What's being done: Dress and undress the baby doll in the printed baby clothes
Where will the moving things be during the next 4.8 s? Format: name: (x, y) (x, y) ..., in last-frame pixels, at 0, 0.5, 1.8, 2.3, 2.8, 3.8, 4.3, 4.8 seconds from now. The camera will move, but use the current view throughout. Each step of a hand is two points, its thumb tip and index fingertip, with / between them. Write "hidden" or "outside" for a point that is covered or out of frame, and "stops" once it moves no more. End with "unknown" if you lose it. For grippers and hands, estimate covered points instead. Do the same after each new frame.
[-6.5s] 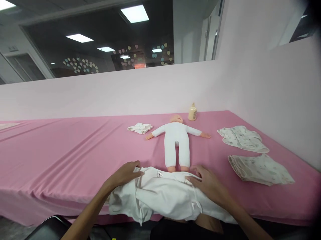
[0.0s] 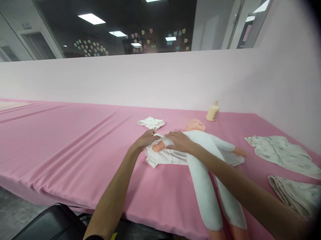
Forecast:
white printed baby shirt: (170, 157) (166, 151) (175, 149) (179, 162) (176, 157) (167, 151) hidden hidden
baby doll with white body: (207, 159) (207, 158) hidden (209, 162) (201, 161) (191, 156) stops
left hand: (162, 137)/(157, 137) (160, 133)/(156, 134) (179, 125)/(173, 124) (186, 144)/(184, 145) (178, 142)/(175, 142) (184, 128)/(181, 130) (239, 166)/(240, 155) (237, 137)/(227, 135)
right hand: (166, 147)/(164, 137) (170, 139)/(170, 128) unknown

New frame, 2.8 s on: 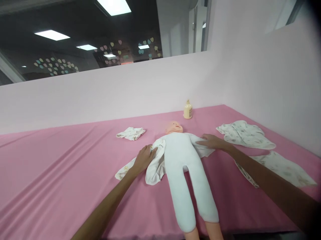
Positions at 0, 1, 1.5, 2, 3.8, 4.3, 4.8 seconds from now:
white printed baby shirt: (156, 163) (148, 160) hidden hidden (191, 150) (197, 148) (196, 150)
baby doll with white body: (182, 160) (171, 158) stops
left hand: (156, 148)/(154, 148) (160, 133)/(159, 135) (210, 157)/(211, 146) (201, 132)/(195, 132) (209, 134)/(201, 131) (205, 129)/(197, 130) (206, 133)/(200, 133)

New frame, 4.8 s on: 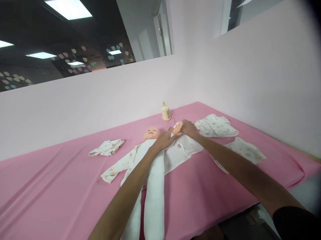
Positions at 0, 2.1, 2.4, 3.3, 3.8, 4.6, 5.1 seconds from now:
white printed baby shirt: (177, 151) (133, 170) (133, 171) (132, 171) (133, 163) (137, 172) (144, 164)
left hand: (180, 134)/(175, 135) (112, 182)/(112, 184) (107, 180)/(109, 185) (98, 189)/(104, 186) (137, 179)/(136, 173) (141, 145)/(138, 149) (148, 143)/(147, 142)
right hand: (179, 127)/(182, 126) (171, 155)/(173, 152) (173, 156)/(176, 156) (173, 154)/(177, 156) (177, 160)/(179, 157) (161, 140)/(166, 140) (153, 141)/(156, 143)

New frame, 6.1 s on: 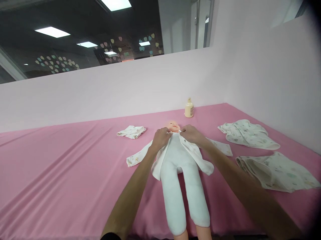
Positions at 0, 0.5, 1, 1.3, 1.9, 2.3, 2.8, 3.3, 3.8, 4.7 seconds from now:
right hand: (183, 136)/(187, 134) (185, 137)/(189, 133) (175, 131)/(177, 135) (175, 131)/(174, 134) (174, 132)/(170, 131) (176, 136)/(169, 131) (174, 134)/(174, 124) (175, 136)/(173, 126) (175, 139)/(172, 138) (176, 138)/(170, 131)

